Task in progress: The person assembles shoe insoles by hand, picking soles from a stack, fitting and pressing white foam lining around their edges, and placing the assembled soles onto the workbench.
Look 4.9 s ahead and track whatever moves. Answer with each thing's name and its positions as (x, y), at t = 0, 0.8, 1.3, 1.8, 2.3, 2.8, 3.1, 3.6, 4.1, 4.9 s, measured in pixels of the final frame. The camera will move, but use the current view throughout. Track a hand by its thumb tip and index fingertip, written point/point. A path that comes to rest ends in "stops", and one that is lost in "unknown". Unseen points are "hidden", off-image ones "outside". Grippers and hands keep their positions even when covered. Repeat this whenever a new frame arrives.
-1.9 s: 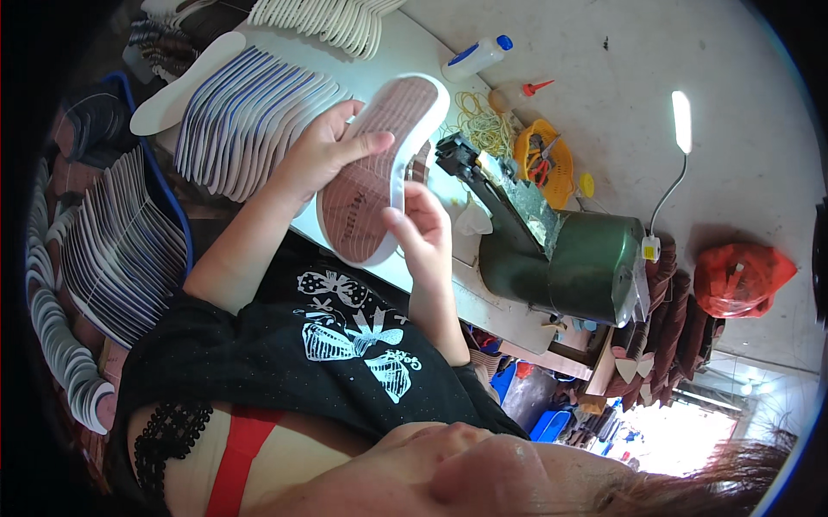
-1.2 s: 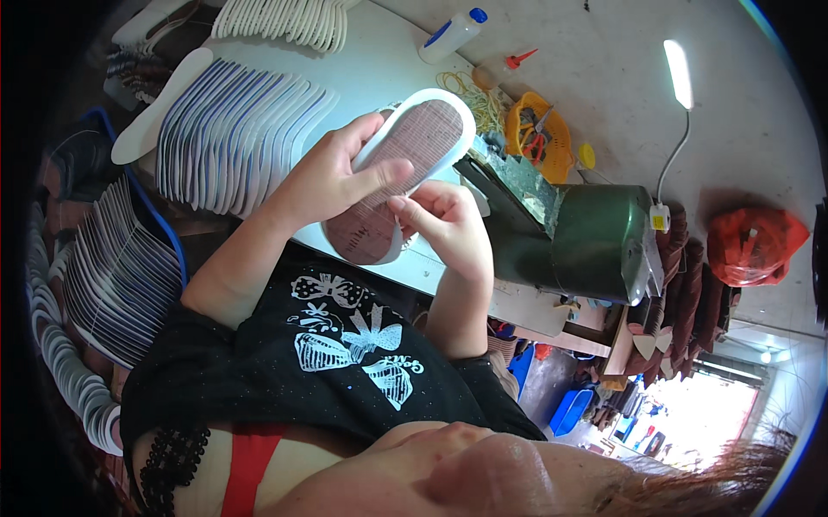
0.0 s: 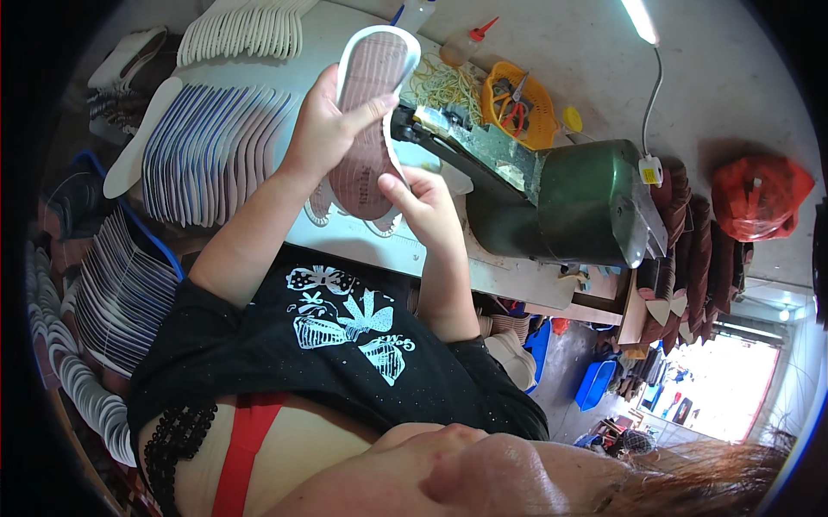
brown insole with white edging: (370, 125) (414, 127) (404, 108) (381, 99) (356, 136) (388, 160) (403, 148) (412, 118) (413, 105) (342, 126)
left hand: (392, 101)/(382, 76) (439, 81)/(421, 71) (429, 81)/(421, 47) (417, 101)/(398, 93) (418, 111)/(378, 116) (422, 120)/(381, 134) (421, 119)/(390, 123) (436, 79)/(385, 84) (424, 106)/(419, 93) (403, 110)/(382, 114)
right hand: (381, 177)/(373, 189) (412, 174)/(396, 167) (420, 135)/(397, 133) (447, 121)/(412, 120) (440, 125)/(418, 122) (420, 146)/(404, 156) (407, 177)/(392, 178) (409, 155)/(390, 158) (438, 127)/(403, 128) (434, 124)/(409, 127)

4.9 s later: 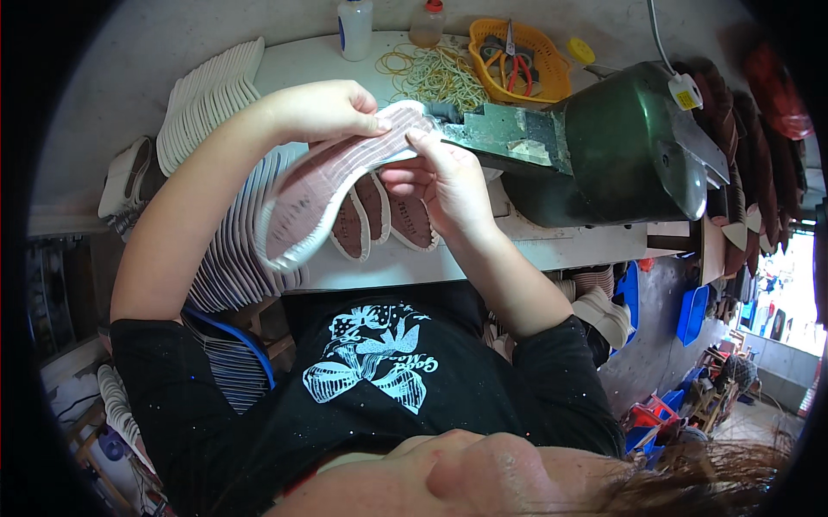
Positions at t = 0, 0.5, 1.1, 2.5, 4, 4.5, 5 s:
brown insole with white edging: (334, 171) (424, 178) (333, 174) (346, 191) stops
brown insole with white edging: (289, 228) (289, 228) (289, 228) (353, 204) (408, 144) (390, 137) (366, 133)
left hand: (384, 130)/(367, 141) (410, 120)/(380, 150) (251, 138)/(261, 156) (341, 193)/(354, 176) (413, 94)/(407, 98) (405, 93)/(381, 51) (389, 122)/(369, 111)
right hand: (420, 133)/(397, 144) (440, 213)/(427, 221) (358, 228)/(361, 205) (362, 219)/(351, 224) (425, 200)/(410, 204) (419, 153)/(393, 158) (426, 131)/(393, 147)

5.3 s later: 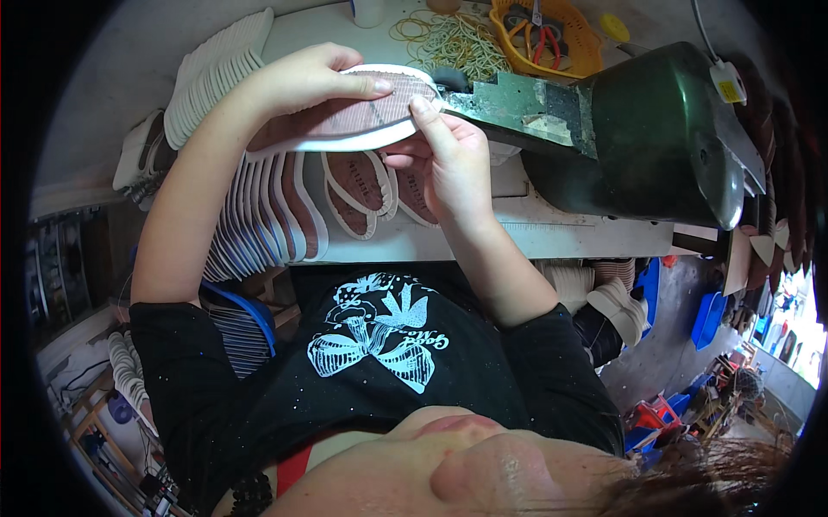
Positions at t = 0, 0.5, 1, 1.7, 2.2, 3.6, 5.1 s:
brown insole with white edging: (343, 119) (390, 171) (406, 141) (407, 85) (374, 97) (417, 136) (339, 167)
brown insole with white edging: (303, 200) (303, 200) (303, 200) (303, 200) (303, 200) (303, 200) (365, 202)
left hand: (390, 91)/(367, 100) (410, 102)/(375, 148) (399, 107)/(372, 131) (396, 40)/(368, 33) (402, 83)/(383, 80) (410, 60)/(367, 93) (344, 183)/(358, 140)
right hand: (426, 101)/(396, 119) (401, 174)/(390, 177) (415, 196)/(405, 195) (408, 116)/(387, 124) (428, 96)/(397, 116) (427, 147)/(412, 149) (372, 206)/(340, 204)

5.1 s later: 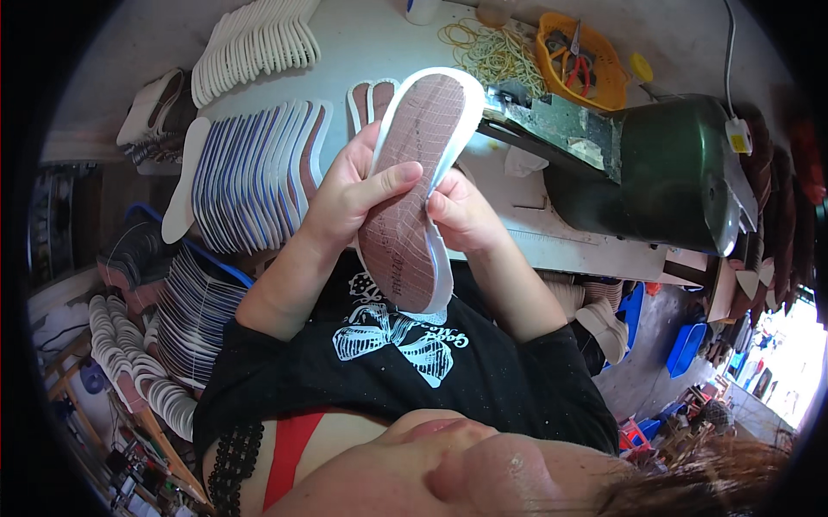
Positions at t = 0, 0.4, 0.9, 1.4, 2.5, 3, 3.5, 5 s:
brown insole with white edging: (408, 191) (407, 157) (410, 129) (427, 113) (457, 90) (422, 99) (441, 167) (475, 92)
left hand: (412, 166)/(421, 128) (427, 176)/(412, 127) (430, 159)/(409, 116) (434, 68)/(427, 56) (474, 51)/(453, 14) (461, 89)/(434, 83) (468, 102)/(425, 138) (475, 70)/(484, 51)
right hand: (432, 193)/(392, 187) (410, 200)/(412, 201) (417, 201)/(420, 211) (450, 167)/(433, 167) (481, 117)/(446, 126) (498, 107)/(460, 112) (454, 162)/(443, 159) (486, 112)/(462, 119)

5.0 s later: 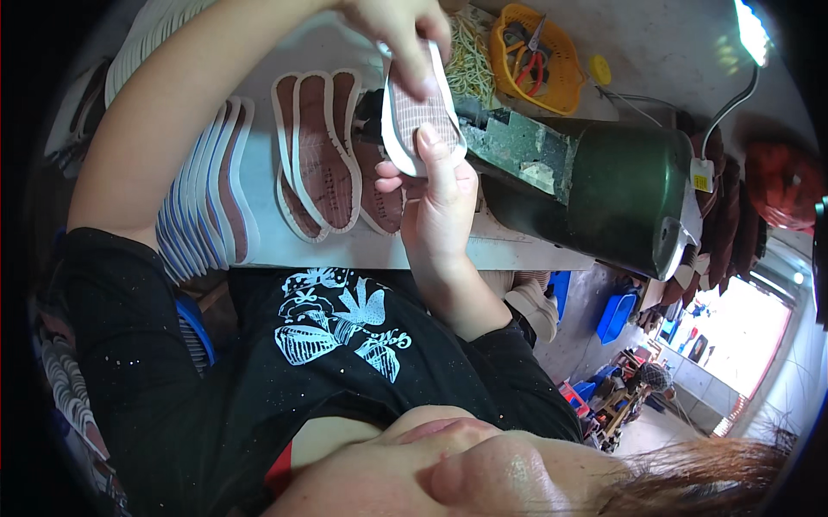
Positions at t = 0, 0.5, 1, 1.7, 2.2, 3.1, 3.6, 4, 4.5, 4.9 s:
brown insole with white edging: (419, 103) (377, 95) (314, 170) (436, 168) (347, 160) (338, 360) (313, 360) (298, 356) (282, 189) (274, 145)
left hand: (424, 79)/(435, 47) (406, 96)/(380, 81) (398, 118)/(351, 126) (429, 99)/(367, 140) (385, 58)/(360, 85) (364, 288)/(402, 261) (355, 273)/(377, 302) (334, 265)/(366, 290) (169, 181)/(163, 152) (212, 190)/(208, 163)
right hand: (431, 133)/(401, 134) (448, 123)/(398, 127) (439, 126)/(403, 132) (439, 233)/(417, 215) (343, 216)/(338, 218) (379, 343)/(400, 332) (344, 343)/(352, 334) (329, 341)/(335, 325) (299, 206)/(297, 167) (262, 213)/(271, 173)

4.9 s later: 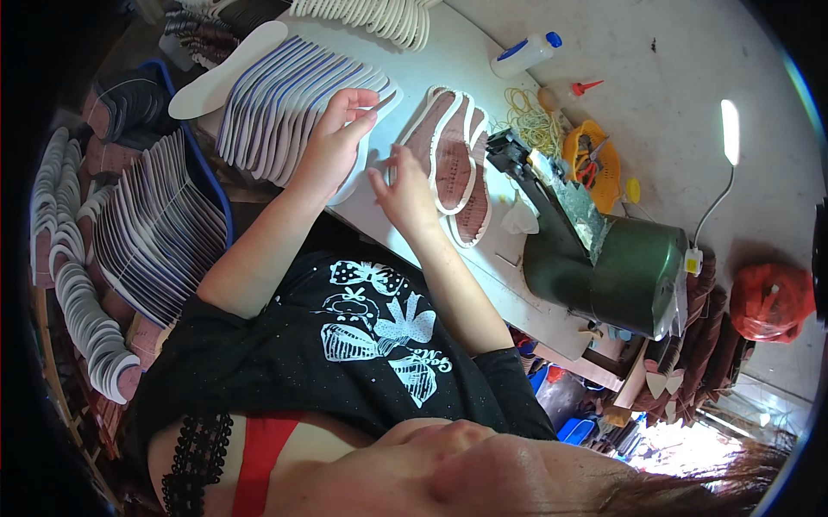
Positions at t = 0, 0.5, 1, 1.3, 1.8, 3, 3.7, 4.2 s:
brown insole with white edging: (360, 140) (402, 159) (461, 215) (456, 179) (455, 181) (499, 163) (507, 138) (501, 127)
left hand: (375, 116)/(379, 99) (390, 116)/(385, 102) (496, 183)/(500, 177) (485, 181)/(472, 167) (488, 207)/(483, 183) (535, 127)/(528, 127) (532, 106)/(513, 91) (530, 142)/(517, 123)
right hand: (371, 170)/(392, 148) (425, 189)/(430, 188) (484, 210)/(453, 197) (466, 209)/(454, 211) (452, 235)/(445, 229) (508, 207)/(494, 199) (517, 182)/(495, 174) (552, 169)/(520, 156)

